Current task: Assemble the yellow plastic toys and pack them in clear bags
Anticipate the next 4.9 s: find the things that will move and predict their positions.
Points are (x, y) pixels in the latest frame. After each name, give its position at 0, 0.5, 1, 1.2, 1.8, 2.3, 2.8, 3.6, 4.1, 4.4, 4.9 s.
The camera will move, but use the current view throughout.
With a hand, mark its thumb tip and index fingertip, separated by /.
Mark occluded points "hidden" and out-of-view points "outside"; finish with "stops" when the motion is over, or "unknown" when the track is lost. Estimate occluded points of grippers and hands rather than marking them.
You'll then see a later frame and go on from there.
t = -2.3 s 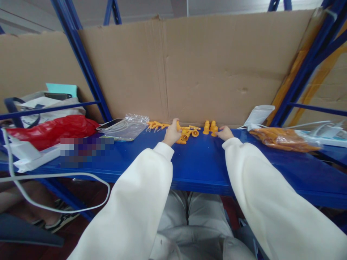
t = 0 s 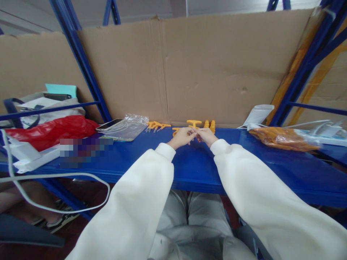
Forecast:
yellow T-handle corkscrew: (194, 124) (170, 111) (158, 123) (158, 123) (158, 123) hidden hidden hidden hidden hidden hidden
yellow T-handle corkscrew: (195, 128) (195, 128) (195, 128) (195, 128) (195, 128) (193, 128) (191, 129) (182, 126) (180, 124) stops
yellow plastic corkscrew sleeve: (194, 132) (194, 132) (194, 132) (194, 132) (194, 132) (197, 133) (198, 134) (195, 126) stops
left hand: (198, 133)/(195, 137) (171, 121)/(173, 121) unknown
right hand: (188, 126)/(194, 134) (194, 137)/(191, 134) (191, 141)/(188, 134) (191, 141)/(188, 134) (192, 140)/(189, 136) (197, 135)/(195, 131) (197, 137)/(195, 133) (199, 128)/(189, 121) (195, 121)/(194, 125) (195, 122)/(194, 124) (194, 118)/(199, 126)

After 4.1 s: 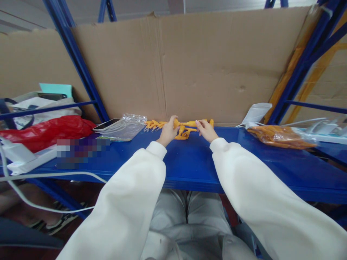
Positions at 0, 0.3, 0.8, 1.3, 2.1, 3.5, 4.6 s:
yellow T-handle corkscrew: (178, 123) (178, 122) (178, 122) (185, 124) (185, 125) (178, 123) (178, 127)
yellow plastic corkscrew sleeve: (192, 123) (193, 124) (193, 124) (199, 126) (199, 126) (194, 125) (195, 128)
left hand: (178, 128)/(178, 119) (177, 127)/(176, 116) (176, 126)/(178, 114) (183, 127)/(185, 116) (185, 129)/(185, 118) (178, 128)/(178, 117) (177, 130)/(177, 120)
right hand: (194, 121)/(192, 124) (193, 121)/(193, 123) (193, 117)/(198, 125) (199, 120)/(202, 127) (201, 120)/(204, 126) (194, 125)/(193, 124) (196, 129)/(193, 125)

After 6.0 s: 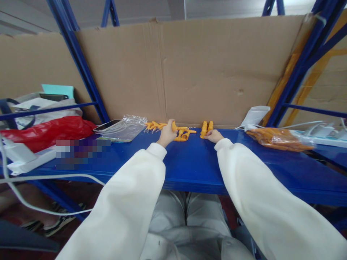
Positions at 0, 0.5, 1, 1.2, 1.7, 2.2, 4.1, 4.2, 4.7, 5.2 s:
yellow T-handle corkscrew: (176, 128) (176, 128) (178, 128) (179, 127) (181, 127) (184, 127) (191, 120) (192, 120) (167, 120) (163, 126)
left hand: (176, 132)/(175, 121) (176, 132)/(175, 121) (177, 131)/(177, 121) (177, 131)/(178, 120) (178, 130)/(182, 125) (181, 129)/(182, 120) (189, 133)/(184, 130) (187, 130)/(183, 128) (167, 126)/(165, 125) (163, 126)/(160, 125)
right hand: (203, 137)/(204, 137) (200, 139)/(199, 137) (194, 130)/(193, 136) (189, 129)/(187, 134) (186, 136)/(180, 133) (185, 137)/(180, 135) unknown

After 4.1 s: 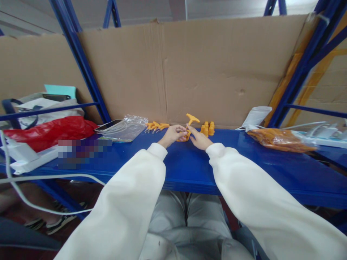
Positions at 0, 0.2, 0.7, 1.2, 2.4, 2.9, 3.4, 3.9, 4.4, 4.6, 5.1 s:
yellow T-handle corkscrew: (191, 120) (193, 120) (168, 120) (163, 126) (163, 126) (163, 126) (163, 126) hidden hidden hidden hidden
yellow T-handle corkscrew: (191, 132) (191, 132) (191, 132) (191, 132) (191, 132) (193, 130) (195, 128) (188, 134) (182, 132) (180, 128) (178, 125)
yellow plastic corkscrew sleeve: (185, 136) (185, 136) (185, 136) (185, 136) (185, 136) (192, 134) (189, 130) (192, 128) (192, 130) (192, 127) (190, 126)
left hand: (190, 133)/(185, 130) (188, 131)/(184, 129) (168, 127)/(165, 125) (164, 126)/(161, 125) (160, 131)/(160, 122) (158, 134)/(161, 133) (159, 134)/(163, 132) (184, 137)/(189, 131) (183, 135)/(186, 130) (180, 130)/(182, 126) (176, 128)/(180, 121)

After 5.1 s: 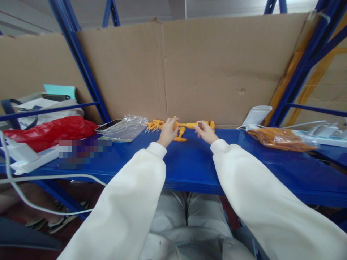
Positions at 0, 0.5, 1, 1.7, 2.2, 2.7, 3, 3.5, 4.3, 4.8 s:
yellow plastic corkscrew sleeve: (191, 126) (191, 125) (189, 126) (190, 128) (190, 129) (191, 129) (191, 127) (200, 124) (211, 132) (213, 133)
left hand: (177, 127)/(180, 120) (176, 128)/(179, 122) (178, 133)/(178, 127) (173, 127)/(179, 121) (173, 127)/(179, 121) (173, 128)/(178, 122) (175, 129)/(178, 123) (175, 132)/(176, 126) stops
right hand: (191, 125)/(193, 124) (191, 127)/(192, 123) (190, 129)/(188, 123) (191, 123)/(194, 131) (189, 124)/(193, 130) (188, 131)/(193, 128) (193, 131)/(191, 126) (205, 127)/(200, 122) (210, 134)/(211, 134) unknown

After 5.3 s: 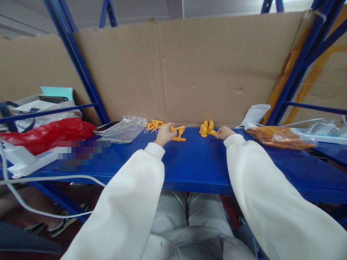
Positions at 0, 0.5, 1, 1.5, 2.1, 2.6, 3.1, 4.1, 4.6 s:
yellow T-handle corkscrew: (175, 129) (176, 129) (178, 130) (181, 131) (184, 128) (191, 122) (176, 109) (165, 126) (165, 126)
left hand: (174, 133)/(175, 127) (176, 133)/(176, 127) (177, 133)/(179, 128) (178, 133)/(182, 128) (182, 130)/(187, 124) (193, 135)/(191, 136) (178, 123)/(177, 123) (158, 129)/(158, 125) (164, 130)/(165, 128)
right hand: (214, 136)/(214, 136) (211, 137)/(216, 137) (211, 136)/(211, 137) (186, 131)/(190, 139) (184, 131)/(186, 135) (187, 127)/(187, 133) (187, 137)/(184, 130) (184, 144)/(179, 138) (183, 143)/(180, 144)

